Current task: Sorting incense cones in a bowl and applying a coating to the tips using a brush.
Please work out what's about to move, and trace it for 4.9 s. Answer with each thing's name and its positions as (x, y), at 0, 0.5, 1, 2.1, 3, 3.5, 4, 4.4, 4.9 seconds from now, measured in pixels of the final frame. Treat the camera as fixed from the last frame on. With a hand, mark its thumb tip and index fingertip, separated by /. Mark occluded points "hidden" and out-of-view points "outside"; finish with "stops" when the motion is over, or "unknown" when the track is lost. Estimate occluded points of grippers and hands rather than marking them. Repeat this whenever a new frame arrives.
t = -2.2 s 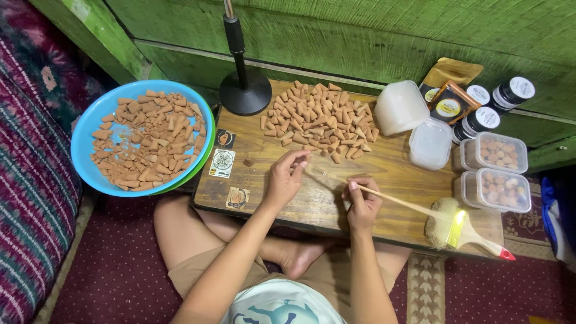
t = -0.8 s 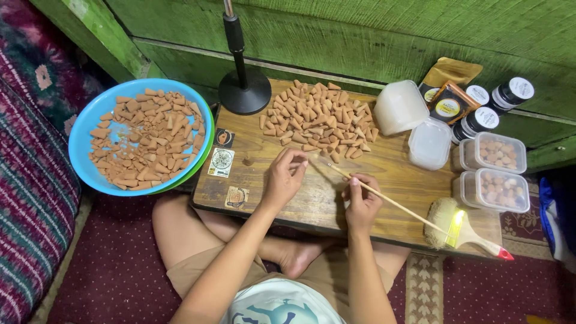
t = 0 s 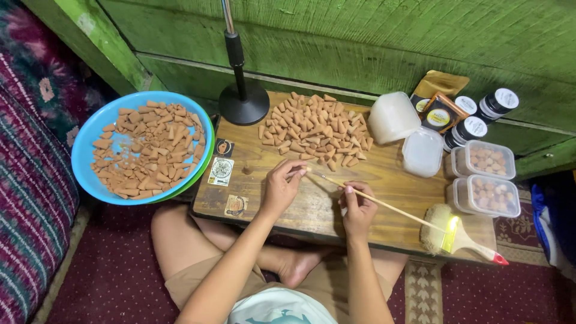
long thin wooden paintbrush: (378, 201) (382, 203) (386, 178) stops
right hand: (349, 187)/(347, 185) (352, 185)/(349, 182) (360, 170)/(356, 168) stops

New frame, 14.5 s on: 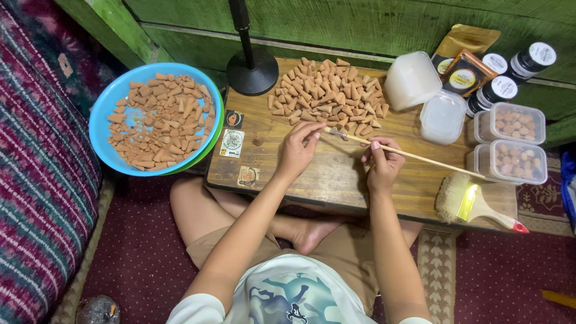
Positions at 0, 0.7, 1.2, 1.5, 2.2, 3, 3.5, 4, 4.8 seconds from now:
left hand: (318, 136)/(327, 127) (319, 136)/(323, 124) (318, 136)/(323, 125) (318, 136)/(323, 125) (319, 136)/(320, 126) (319, 136)/(322, 126) (318, 134)/(314, 130) stops

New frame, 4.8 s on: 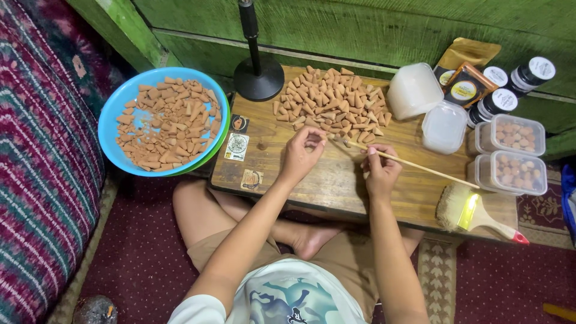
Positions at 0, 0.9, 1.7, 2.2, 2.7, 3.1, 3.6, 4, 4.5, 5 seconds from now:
long thin wooden paintbrush: (402, 161) (405, 159) (403, 158) (404, 153) (404, 143) (403, 148) (407, 149) (405, 148) stops
right hand: (372, 148)/(371, 147) (377, 148)/(374, 145) (377, 148)/(373, 146) (374, 145)/(371, 144) (376, 137)/(373, 134) (373, 141)/(370, 139) stops

